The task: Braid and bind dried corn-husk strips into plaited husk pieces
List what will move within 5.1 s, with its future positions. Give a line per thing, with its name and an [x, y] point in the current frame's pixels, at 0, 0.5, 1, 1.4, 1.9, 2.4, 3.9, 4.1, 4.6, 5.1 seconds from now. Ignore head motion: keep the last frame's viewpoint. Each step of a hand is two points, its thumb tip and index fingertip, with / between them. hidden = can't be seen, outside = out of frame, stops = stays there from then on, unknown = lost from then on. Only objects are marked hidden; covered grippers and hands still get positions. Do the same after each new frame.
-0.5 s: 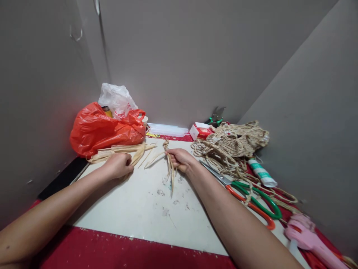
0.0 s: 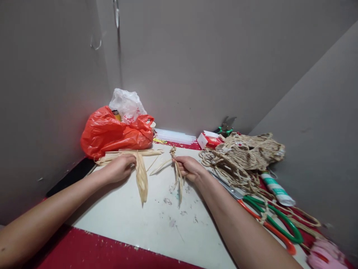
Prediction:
dried corn-husk strip: [142, 177] [145, 156] [159, 171] [158, 174] [158, 176] [157, 174] hidden hidden hidden hidden
left hand: [132, 167]/[136, 168] [145, 158]/[141, 157] [172, 155]/[170, 151] [172, 158]/[170, 155] [172, 161]/[172, 158] [174, 160]/[172, 156] [176, 157]/[170, 157] [174, 153]/[169, 155] [174, 157]/[171, 158] [173, 158]/[170, 157]

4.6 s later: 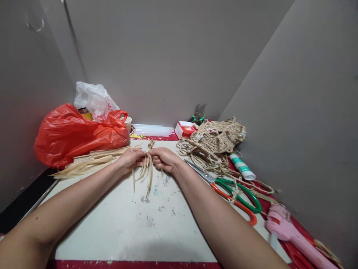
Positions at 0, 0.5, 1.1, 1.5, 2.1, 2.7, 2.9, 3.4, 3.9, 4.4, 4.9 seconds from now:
left hand: [149, 154]/[146, 155] [148, 155]/[145, 154] [149, 156]/[147, 158] [150, 154]/[147, 156] [153, 156]/[146, 158] [152, 155]/[149, 159] [152, 155]/[149, 159] [152, 155]/[144, 157] [153, 153]/[150, 156] [152, 157]/[148, 160] [155, 161]/[156, 163]
right hand: [148, 154]/[155, 154] [146, 153]/[153, 156] [146, 154]/[152, 157] [146, 153]/[153, 156] [150, 155]/[152, 160] [155, 156]/[154, 160] [155, 155]/[155, 160] [149, 162]/[150, 166] [149, 149]/[150, 157] [149, 153]/[151, 156] [149, 154]/[155, 156]

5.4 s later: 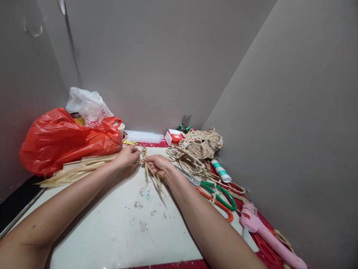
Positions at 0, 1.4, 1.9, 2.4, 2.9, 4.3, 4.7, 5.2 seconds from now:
left hand: [141, 156]/[141, 158] [146, 162]/[139, 163] [147, 160]/[143, 163] [147, 164]/[145, 166] [142, 162]/[140, 167] [146, 164]/[141, 166] [145, 163]/[143, 167] [145, 162]/[138, 161]

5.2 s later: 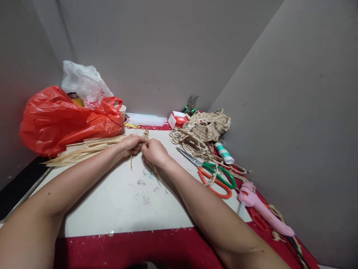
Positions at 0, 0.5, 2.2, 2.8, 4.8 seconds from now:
left hand: [147, 143]/[139, 142] [148, 144]/[143, 145] [150, 153]/[146, 155] [149, 143]/[146, 148] unknown
right hand: [143, 147]/[143, 152] [140, 144]/[143, 152] [146, 146]/[154, 145] [147, 146]/[148, 149] [88, 132]/[87, 135]

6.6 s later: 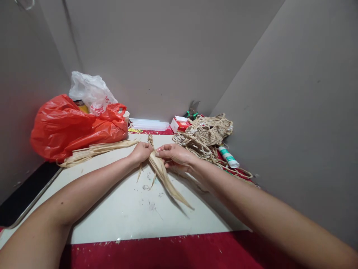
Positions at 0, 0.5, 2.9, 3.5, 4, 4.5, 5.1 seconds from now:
long dried corn-husk strip: [166, 179] [177, 183] [93, 158] stops
dried corn-husk strip: hidden hidden [143, 170] [154, 181] [155, 181] [156, 180] [164, 179]
right hand: [154, 156]/[158, 154] [156, 163]/[167, 161] [135, 146]/[139, 144] [152, 162]/[154, 153] [154, 161]/[159, 157] [155, 158]/[158, 161] [158, 156]/[159, 159]

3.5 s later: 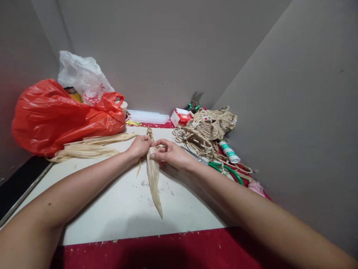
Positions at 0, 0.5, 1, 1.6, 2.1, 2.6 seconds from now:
dried corn-husk strip: [153, 178] [154, 177] [154, 176] [163, 175] [170, 166] [156, 174]
right hand: [151, 157]/[153, 148] [154, 156]/[158, 151] [154, 152]/[157, 156] [157, 151]/[159, 154] [182, 144]/[189, 147] unknown

